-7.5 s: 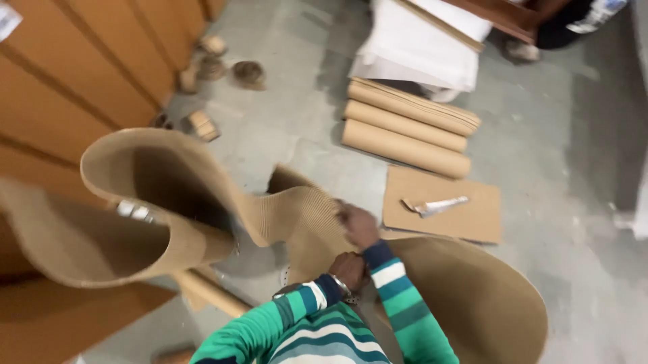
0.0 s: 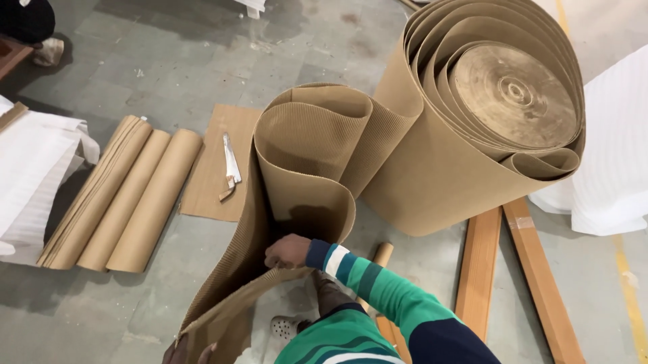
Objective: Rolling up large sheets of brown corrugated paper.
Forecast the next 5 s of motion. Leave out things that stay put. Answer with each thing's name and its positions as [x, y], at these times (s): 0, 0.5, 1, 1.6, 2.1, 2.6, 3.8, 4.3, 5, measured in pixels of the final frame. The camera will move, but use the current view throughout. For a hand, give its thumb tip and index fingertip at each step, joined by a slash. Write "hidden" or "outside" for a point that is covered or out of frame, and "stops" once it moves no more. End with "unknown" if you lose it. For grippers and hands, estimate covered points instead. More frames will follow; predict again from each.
large brown corrugated paper sheet: [294, 202] [290, 205] [286, 209] [255, 237] [238, 267] [226, 268] stops
right hand: [282, 265]/[273, 264] [271, 282]/[259, 276] [220, 319]/[211, 319] outside outside outside outside outside outside

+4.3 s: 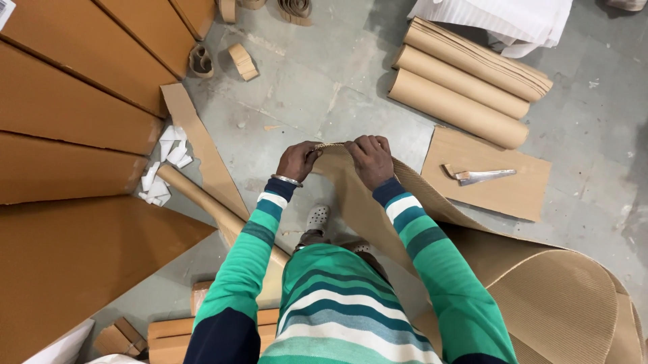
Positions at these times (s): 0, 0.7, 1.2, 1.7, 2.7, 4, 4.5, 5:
large brown corrugated paper sheet: [476, 241] [475, 241] [473, 241] [472, 242] [474, 246] [503, 285] [485, 267] [409, 226]
left hand: [319, 151]/[320, 145] [320, 151]/[321, 145] [319, 148]/[320, 142] [319, 149]/[320, 144] [324, 147]/[322, 141] [327, 164]/[333, 152] [289, 148]/[286, 144] [197, 131]/[185, 131]
right hand: [356, 152]/[347, 143] [356, 154]/[345, 144] [353, 153]/[345, 144] [351, 149]/[347, 145] [350, 149]/[349, 147] [343, 171]/[341, 164] [370, 181]/[373, 174] [446, 217]/[449, 215]

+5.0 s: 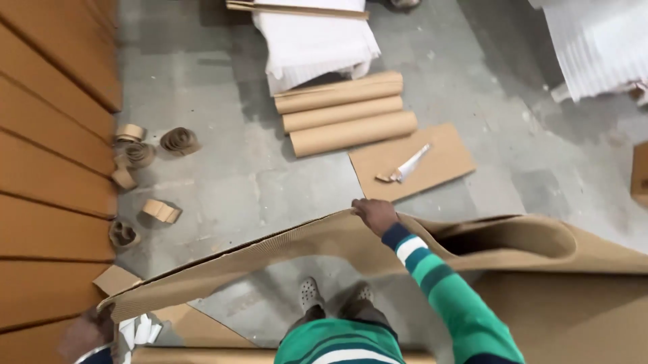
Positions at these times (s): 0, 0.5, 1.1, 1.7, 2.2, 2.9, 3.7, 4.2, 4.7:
large brown corrugated paper sheet: [339, 238] [327, 231] [346, 227] [353, 224] [399, 227] [359, 231] [432, 238] [369, 229] [342, 220]
left hand: [111, 301]/[101, 309] [176, 279]/[143, 260] [334, 213]/[334, 214] [315, 215]/[316, 213] [308, 212]/[309, 210] [293, 214]/[294, 212] unknown
right hand: [353, 211]/[355, 207] [346, 211]/[349, 209] [348, 213]/[347, 211] [376, 213]/[378, 207] [468, 229]/[473, 224] [536, 289]/[552, 272] [472, 237]/[488, 208] [308, 257]/[294, 214] [287, 223]/[282, 215]

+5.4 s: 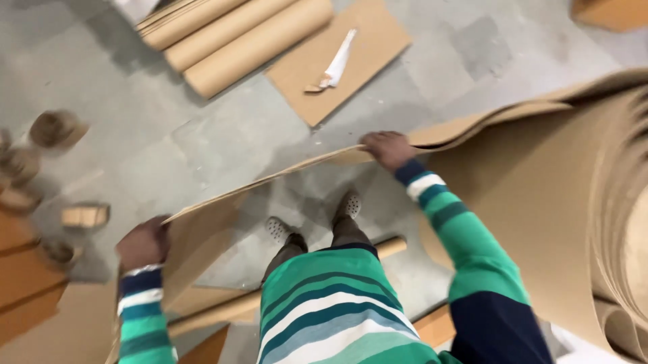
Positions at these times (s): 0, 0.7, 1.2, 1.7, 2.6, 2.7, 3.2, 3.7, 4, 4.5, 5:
large brown corrugated paper sheet: [273, 180] [336, 155] [387, 142] [329, 159] [311, 154] [314, 155] [327, 146] [320, 155] [325, 159] [331, 166] [335, 165]
left hand: [168, 222]/[168, 217] [323, 151]/[324, 141] [317, 148]/[320, 140] [231, 183]/[231, 171] [307, 149]/[307, 134] [305, 142]/[307, 139] [305, 144]/[308, 141] [372, 120]/[375, 108] [374, 122]/[380, 111] stops
right hand: [365, 149]/[366, 144] [357, 147]/[352, 140] [467, 128]/[467, 120] [402, 134]/[400, 126] [326, 137]/[325, 133] [327, 136]/[326, 132] [380, 126]/[380, 121] [385, 118]/[383, 105] [437, 112]/[436, 107] [477, 105]/[477, 104] [478, 104]/[478, 102]

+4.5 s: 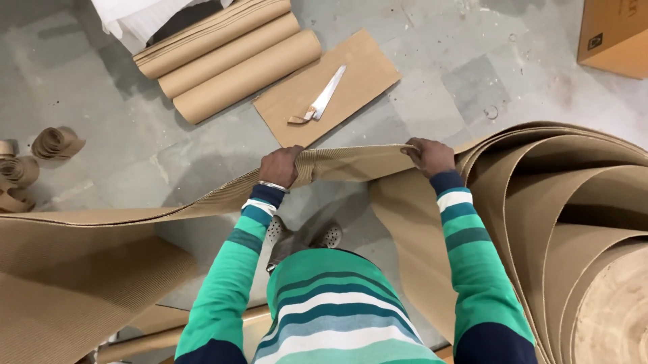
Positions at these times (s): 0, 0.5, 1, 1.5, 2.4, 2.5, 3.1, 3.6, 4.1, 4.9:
large brown corrugated paper sheet: [233, 197] [238, 196] [234, 199] [209, 208] [236, 194] stops
right hand: [401, 147]/[405, 146] [405, 146]/[408, 143] [408, 141]/[411, 137] [409, 137]/[418, 130] [404, 134]/[408, 135] [402, 133]/[406, 135] [401, 134]/[406, 132] [401, 129]/[405, 126] stops

